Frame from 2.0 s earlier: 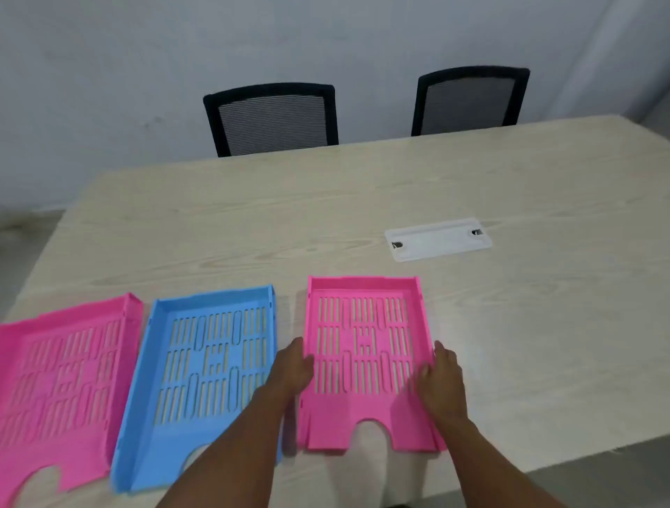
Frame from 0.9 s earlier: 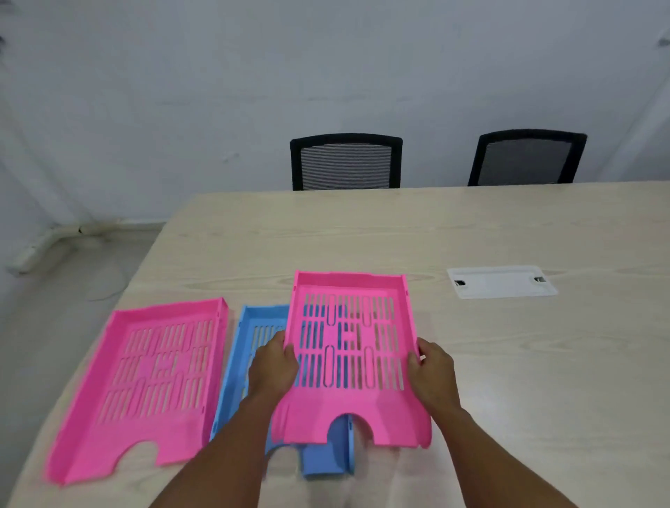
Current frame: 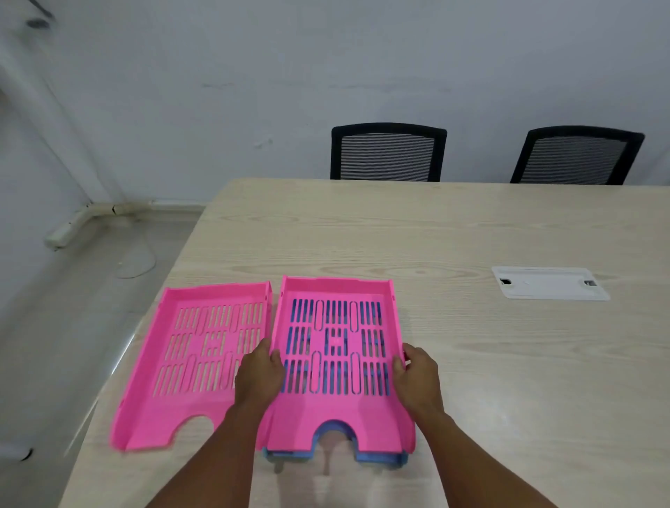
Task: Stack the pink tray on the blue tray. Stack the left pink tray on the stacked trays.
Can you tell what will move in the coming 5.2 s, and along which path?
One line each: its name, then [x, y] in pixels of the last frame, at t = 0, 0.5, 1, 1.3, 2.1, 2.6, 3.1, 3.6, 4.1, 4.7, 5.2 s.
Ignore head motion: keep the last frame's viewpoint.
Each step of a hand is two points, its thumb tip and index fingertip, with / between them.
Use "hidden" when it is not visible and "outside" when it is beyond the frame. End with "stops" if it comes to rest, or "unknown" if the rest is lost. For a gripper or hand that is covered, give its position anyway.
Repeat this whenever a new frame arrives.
pink plastic paper tray: [205, 360] [205, 360] [205, 360] [205, 360] [205, 360] [205, 360] [210, 357] [202, 358] [207, 315] [317, 337] [338, 350]
left hand: [274, 351]/[272, 342] [274, 350]/[276, 349] [282, 348]/[275, 345] [274, 349]/[281, 371] [220, 356]/[222, 357] [157, 378]/[161, 377] [142, 373]/[137, 354] [113, 377]/[124, 360] [110, 330]/[123, 330] [238, 342]/[249, 342] [265, 357]/[274, 345]
right hand: [399, 355]/[391, 358] [398, 357]/[391, 357] [387, 356]/[391, 356] [395, 356]/[386, 364] [333, 343]/[333, 338] [253, 348]/[254, 337] [235, 356]/[256, 331] [245, 362]/[245, 348] [261, 309]/[265, 299] [385, 342]/[380, 333] [412, 355]/[400, 347]

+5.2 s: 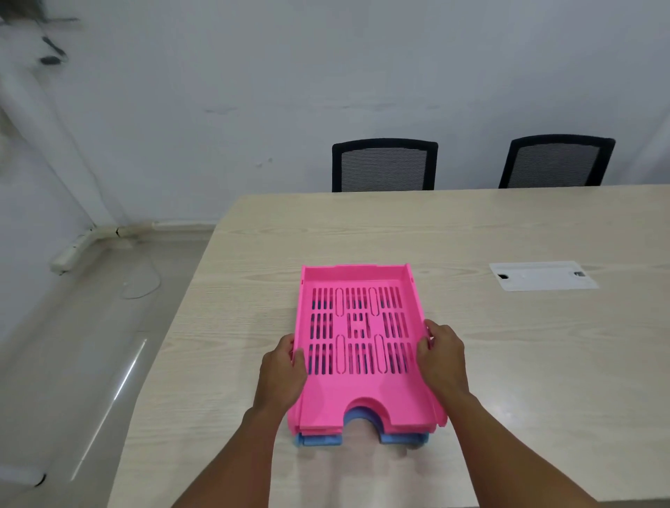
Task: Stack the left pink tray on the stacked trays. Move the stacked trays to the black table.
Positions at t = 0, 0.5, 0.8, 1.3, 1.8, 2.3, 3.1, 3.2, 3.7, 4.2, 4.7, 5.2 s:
pink plastic paper tray: [361, 356] [361, 356] [361, 356] [361, 356] [361, 356] [361, 345] [367, 361] [366, 359] [364, 350] [363, 350] [363, 347] [322, 351]
blue plastic paper tray: [360, 370] [360, 370] [360, 370] [360, 370] [360, 370] [360, 370] [367, 374] [366, 372] [363, 364] [362, 365] [363, 362] [324, 365]
pink plastic paper tray: [360, 341] [358, 335] [358, 339] [360, 340] [360, 340] [360, 334] [367, 350] [365, 350] [364, 339] [362, 339] [362, 334] [320, 340]
left hand: [298, 348]/[304, 337] [297, 340]/[301, 331] [298, 343]/[300, 337] [302, 342]/[304, 337] [302, 330]/[307, 341] [298, 322]/[311, 339] [301, 343]/[317, 357] [302, 341]/[319, 357] [301, 326]/[318, 345] [308, 335]/[331, 352] [316, 322]/[323, 332] [270, 341]/[281, 352]
right hand: [429, 338]/[417, 333] [427, 335]/[416, 324] [425, 334]/[420, 318] [425, 336]/[415, 331] [425, 336]/[408, 353] [423, 329]/[408, 346] [432, 346]/[412, 361] [432, 346]/[411, 359] [428, 335]/[409, 347] [424, 335]/[397, 354] [420, 323]/[394, 341] [374, 323]/[357, 340]

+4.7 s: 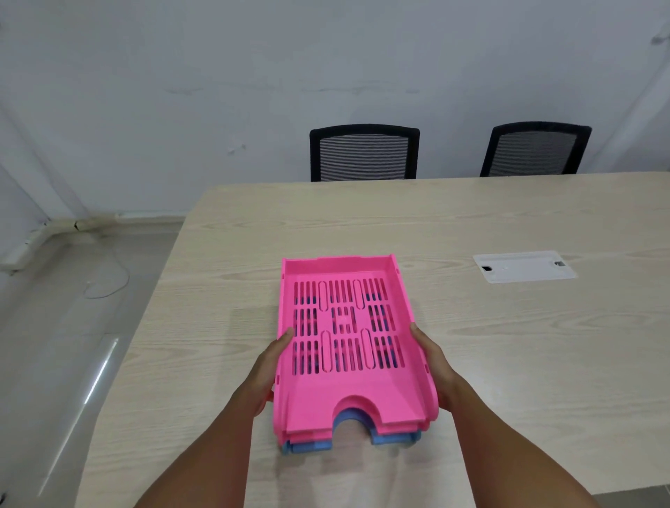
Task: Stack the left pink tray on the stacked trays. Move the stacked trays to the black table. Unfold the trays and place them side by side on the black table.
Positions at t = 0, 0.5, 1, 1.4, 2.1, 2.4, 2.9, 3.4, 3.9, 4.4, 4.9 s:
pink plastic paper tray: [348, 351] [304, 359] [106, 441] outside outside outside outside outside outside stops
blue plastic paper tray: [348, 366] [307, 372] [124, 450] outside outside outside outside outside outside stops
pink plastic paper tray: [347, 338] [302, 346] [115, 418] outside outside outside outside outside outside outside outside
left hand: [296, 329]/[304, 337] [245, 354]/[258, 363] outside/[24, 485] outside unknown
right hand: [407, 326]/[381, 343] [359, 327]/[341, 344] [156, 375]/[159, 394] outside outside outside outside outside outside outside outside

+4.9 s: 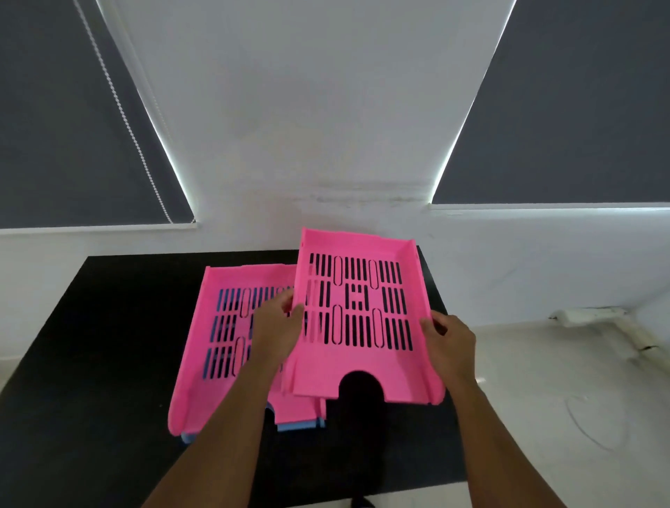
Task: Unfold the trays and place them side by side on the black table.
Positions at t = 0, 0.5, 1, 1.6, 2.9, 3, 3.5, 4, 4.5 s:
pink plastic paper tray: [249, 341] [249, 341] [249, 341] [249, 341] [225, 325] [203, 329] [143, 369] [157, 378] [158, 363]
pink plastic paper tray: [358, 313] [401, 330] [395, 341] [396, 342] [376, 337] stops
left hand: [299, 304]/[306, 294] [353, 331]/[353, 324] [349, 348]/[350, 339] [348, 330]/[349, 309] [125, 353]/[134, 345] [94, 360]/[105, 351] outside/[3, 415] [10, 424]/[25, 413] [161, 363]/[145, 355]
right hand: [425, 318]/[425, 313] [464, 328]/[461, 330] [450, 337]/[450, 344] [444, 326]/[438, 323] [267, 331]/[266, 341] [242, 334]/[239, 344] [156, 362]/[166, 348] [160, 378]/[174, 348] [269, 345]/[287, 335]

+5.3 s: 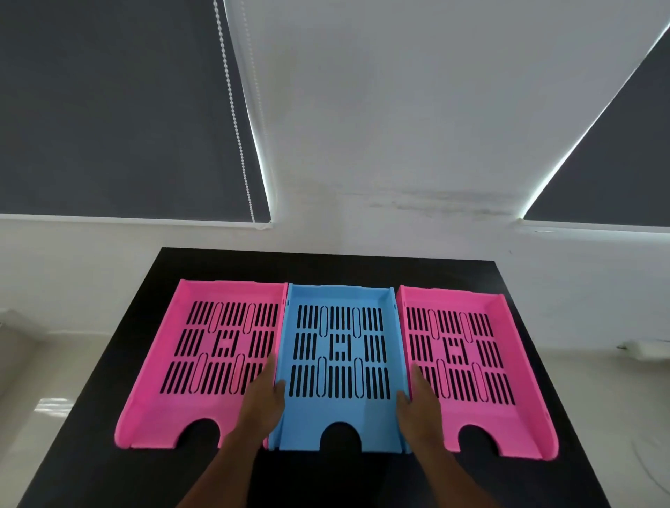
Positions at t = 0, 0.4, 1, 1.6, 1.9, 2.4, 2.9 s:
blue plastic paper tray: [340, 362] [342, 358] [341, 361] [342, 358] [343, 359] [343, 358] [344, 336]
left hand: [286, 380]/[271, 348] [284, 375]/[270, 350] [283, 381]/[272, 340] [285, 379]/[272, 349] [286, 383]/[274, 347] [287, 380]/[274, 348] [291, 354]/[278, 325]
right hand: [398, 395]/[415, 365] [398, 388]/[406, 372] [402, 400]/[413, 357] [403, 390]/[405, 369] [402, 396]/[412, 362] [402, 391]/[410, 365] [401, 364]/[406, 344]

